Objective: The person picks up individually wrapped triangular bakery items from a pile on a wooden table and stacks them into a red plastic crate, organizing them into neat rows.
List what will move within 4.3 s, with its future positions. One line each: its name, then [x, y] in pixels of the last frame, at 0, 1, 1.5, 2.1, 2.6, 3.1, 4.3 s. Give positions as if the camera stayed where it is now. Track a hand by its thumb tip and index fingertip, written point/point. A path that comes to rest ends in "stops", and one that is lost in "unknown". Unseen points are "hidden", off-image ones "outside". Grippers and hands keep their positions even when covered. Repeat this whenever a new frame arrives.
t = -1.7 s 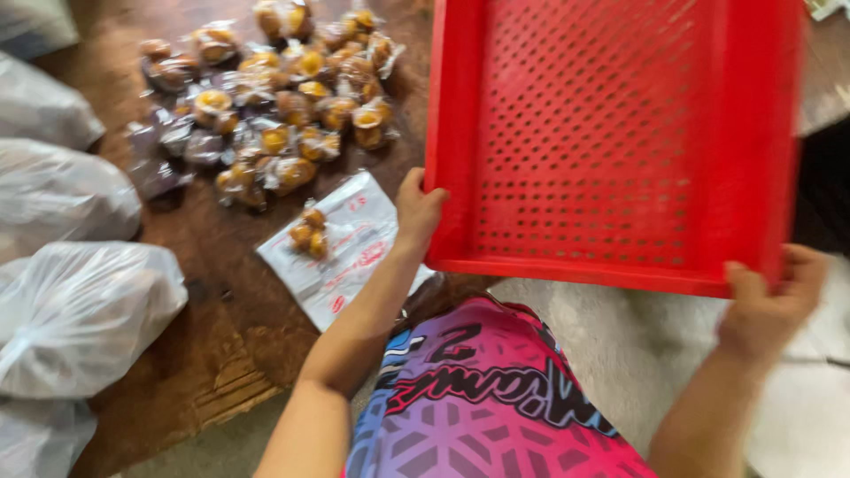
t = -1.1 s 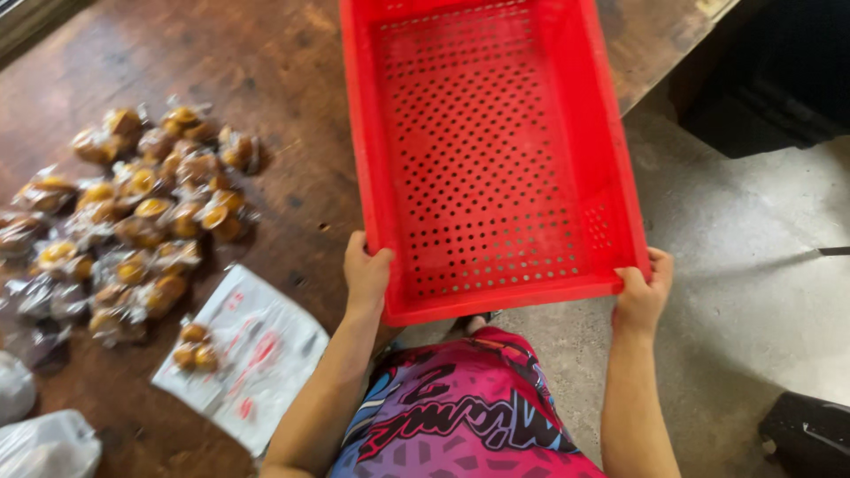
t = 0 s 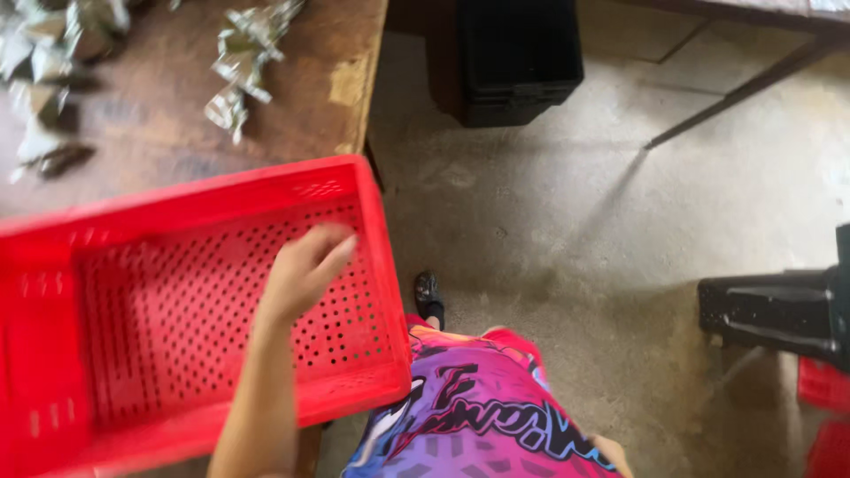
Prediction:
left hand: [359, 257]/[349, 249] [571, 241]/[560, 220] outside [405, 42]/[396, 45] [171, 27]/[158, 37] outside outside
right hand: [566, 420]/[569, 410] [613, 197]/[611, 197] [598, 103]/[596, 96] outside outside outside outside

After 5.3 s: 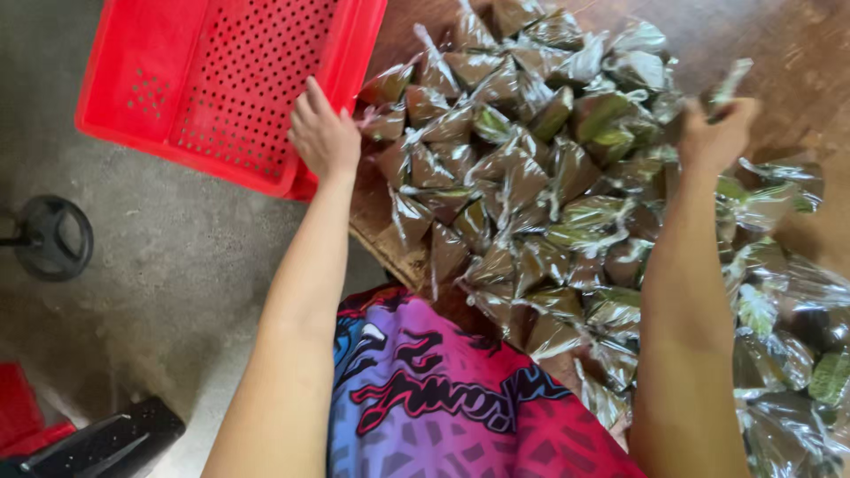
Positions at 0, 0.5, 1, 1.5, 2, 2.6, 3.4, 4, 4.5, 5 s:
red plastic crate: [239, 66] [192, 90] [164, 180] stops
wrapped triangular pastry: [721, 93] [573, 239] hidden hidden hidden hidden hidden hidden hidden hidden
wrapped triangular pastry: hidden hidden [385, 229] [384, 194] [306, 289] [311, 277] [323, 283] hidden hidden [206, 226]
wrapped triangular pastry: hidden hidden hidden [337, 238] [337, 238] [321, 263] [320, 277] hidden hidden [201, 231]
wrapped triangular pastry: hidden hidden hidden hidden hidden hidden [398, 302] [151, 222] [236, 217] [227, 220]
left hand: [346, 111]/[307, 81] [261, 155]/[238, 139] [268, 275]/[270, 261] [299, 284]/[308, 268] [311, 302]/[314, 269] [312, 292]/[307, 256] [308, 288]/[320, 272] unknown
right hand: [692, 108]/[723, 112] [580, 231]/[585, 219] [387, 229]/[395, 221] [378, 207]/[395, 193] [302, 300]/[314, 280] [332, 278]/[339, 246] [374, 309]/[402, 296] [134, 237]/[145, 207] [233, 306]/[239, 291] [283, 297]/[297, 283]

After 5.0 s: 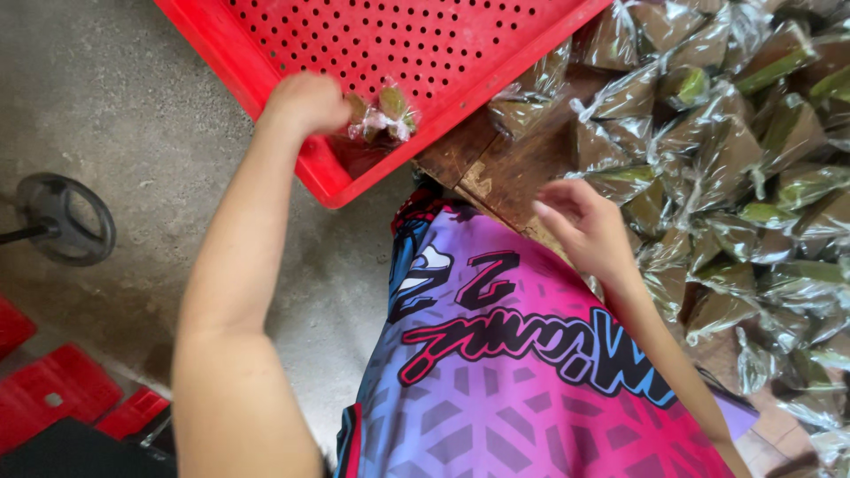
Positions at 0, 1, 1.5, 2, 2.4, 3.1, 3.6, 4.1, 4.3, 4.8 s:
wrapped triangular pastry: [359, 117] [374, 137] [374, 140] [355, 157] [362, 152] stops
wrapped triangular pastry: [372, 122] [384, 125] [383, 126] [368, 132] [368, 139] [382, 136] [393, 133] stops
wrapped triangular pastry: [396, 109] [379, 101] [380, 95] [372, 109] [378, 118] [391, 132] [417, 122] stops
wrapped triangular pastry: hidden hidden hidden hidden hidden hidden [559, 115] [548, 137] [568, 142] [541, 170]
wrapped triangular pastry: hidden hidden hidden hidden hidden hidden [638, 161] [641, 139] [635, 145] [571, 181]
left hand: [343, 112]/[338, 114] [346, 145]/[349, 144] [355, 156]/[366, 131] [339, 140]/[365, 134] [352, 116]/[371, 107] [393, 130]/[398, 107] [581, 179]/[588, 153] [556, 190]/[565, 168] [576, 196]/[584, 153] [568, 198]/[573, 160]
right hand: [537, 205]/[545, 189] [396, 119]/[381, 90] [393, 104]/[378, 75] [392, 129]/[398, 120] [384, 147]/[377, 122] [563, 90]/[559, 57] [593, 218]/[590, 206] [601, 158]/[631, 130] [609, 166]/[629, 142] [647, 63]/[656, 33]

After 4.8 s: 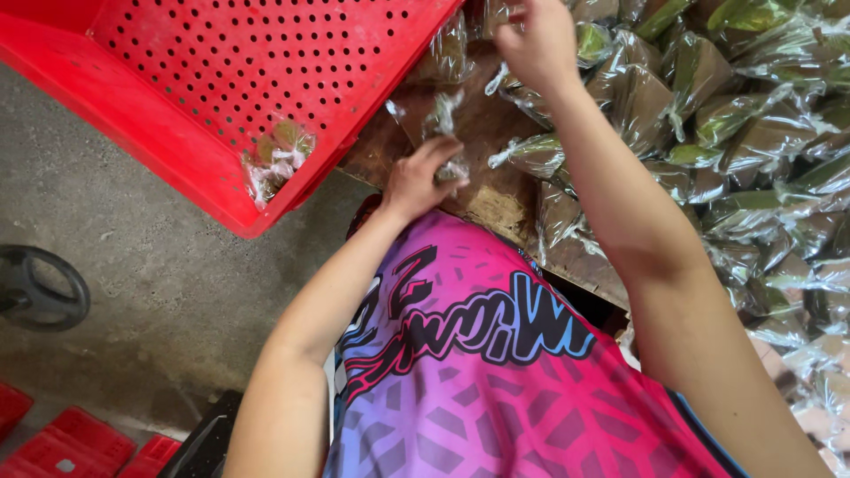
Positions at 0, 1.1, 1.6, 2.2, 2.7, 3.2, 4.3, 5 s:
wrapped triangular pastry: [432, 162] [430, 150] [430, 141] [422, 163] [425, 160] [439, 174] hidden [312, 125]
wrapped triangular pastry: [452, 170] [462, 155] [463, 149] [442, 162] [444, 160] [451, 172] hidden [329, 107]
wrapped triangular pastry: hidden [596, 86] [606, 34] [459, 169] [461, 165] [465, 167] hidden [350, 92]
left hand: [466, 185]/[460, 145] [441, 175]/[465, 142] [438, 167]/[461, 137] [437, 202]/[454, 159] [448, 190]/[462, 159] [453, 192]/[451, 156] [350, 65]/[352, 61] [331, 47]/[329, 21]
right hand: [504, 32]/[504, 1] [504, 131]/[513, 104] [588, 52]/[606, 36] [459, 187]/[473, 160] [460, 194]/[475, 159] [536, 172]/[539, 135] [483, 202]/[484, 182] [548, 186]/[583, 156]

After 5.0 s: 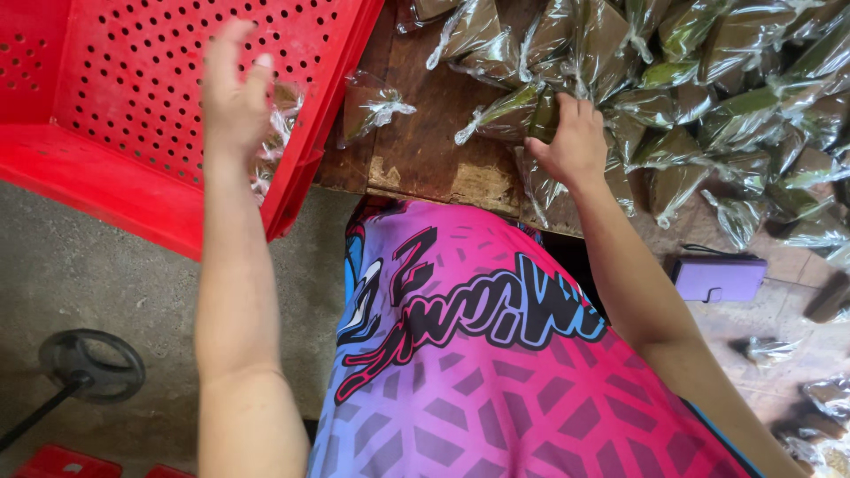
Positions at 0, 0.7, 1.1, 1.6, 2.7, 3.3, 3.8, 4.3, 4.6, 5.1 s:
wrapped triangular pastry: [547, 117] [458, 166] [429, 175] [421, 170] [413, 161] [398, 146] [412, 146] [304, 30] [331, 29] [325, 46]
wrapped triangular pastry: [491, 60] [491, 60] [491, 60] [529, 66] [428, 148] [417, 139] [430, 144] [318, 19] [336, 21] [327, 31]
wrapped triangular pastry: [467, 27] [467, 27] [467, 27] [467, 27] [482, 34] [442, 146] [442, 143] [332, 8] [344, 16] [328, 17]
wrapped triangular pastry: hidden hidden hidden hidden hidden hidden outside outside outside [330, 5]
left hand: [272, 63]/[264, 37] [440, 188]/[444, 135] [424, 189]/[445, 164] [422, 188]/[435, 154] [419, 174]/[429, 141] [425, 174]/[434, 135] [422, 174]/[430, 138] [328, 52]/outside [337, 35]/outside [325, 35]/outside
right hand: [533, 143]/[562, 103] [459, 175]/[464, 141] [500, 105]/[504, 84] [527, 58]/[533, 36] [491, 67]/[473, 34] [464, 155]/[449, 127] outside outside outside [326, 8]/outside

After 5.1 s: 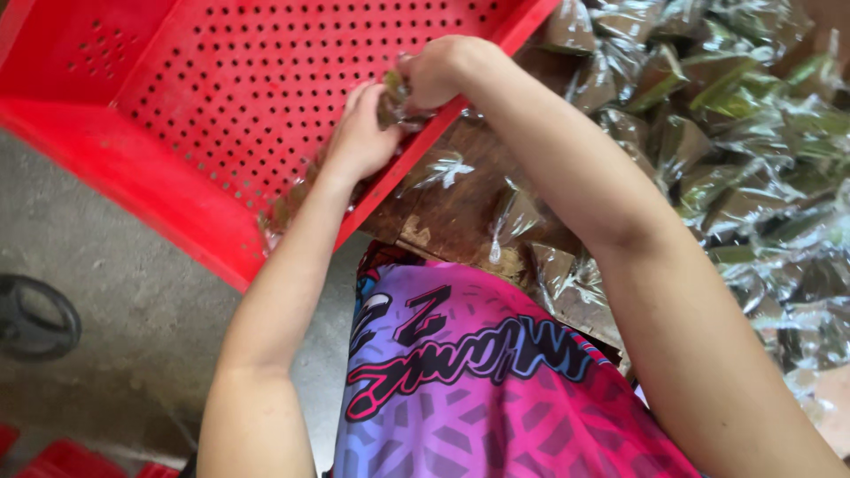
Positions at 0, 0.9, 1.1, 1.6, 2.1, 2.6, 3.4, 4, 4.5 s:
wrapped triangular pastry: [438, 173] [448, 195] [475, 239] [475, 259] stops
wrapped triangular pastry: [385, 113] [365, 135] stops
wrapped triangular pastry: [392, 102] [379, 121] stops
wrapped triangular pastry: [402, 82] [409, 99] stops
wrapped triangular pastry: hidden [517, 109] [525, 137] [435, 237] [435, 251] [425, 235] [413, 222] [420, 218] [482, 261]
wrapped triangular pastry: hidden hidden hidden [557, 177] [465, 216] [443, 238] [428, 225] [433, 219] [496, 260]
wrapped triangular pastry: hidden [602, 91] [602, 91] [602, 91] [602, 91] [593, 90] [432, 218] [433, 207] [488, 234]
wrapped triangular pastry: hidden hidden hidden [715, 161] [715, 161] [715, 161] [715, 161] [715, 161] [698, 122]
left hand: [398, 125]/[381, 81] [446, 221]/[439, 180] [471, 258]/[467, 209] [438, 267]/[449, 239] [445, 263]/[439, 228] [440, 256]/[445, 234] [435, 253]/[429, 208] [433, 245]/[438, 210] [487, 281]/[489, 241]
right hand: [409, 108]/[407, 74] [509, 130]/[534, 99] [522, 160]/[538, 132] [552, 193]/[574, 160] [490, 227]/[475, 210] [593, 130]/[622, 102] [445, 234]/[461, 218] [454, 244]/[456, 219] [683, 129]/[726, 111]

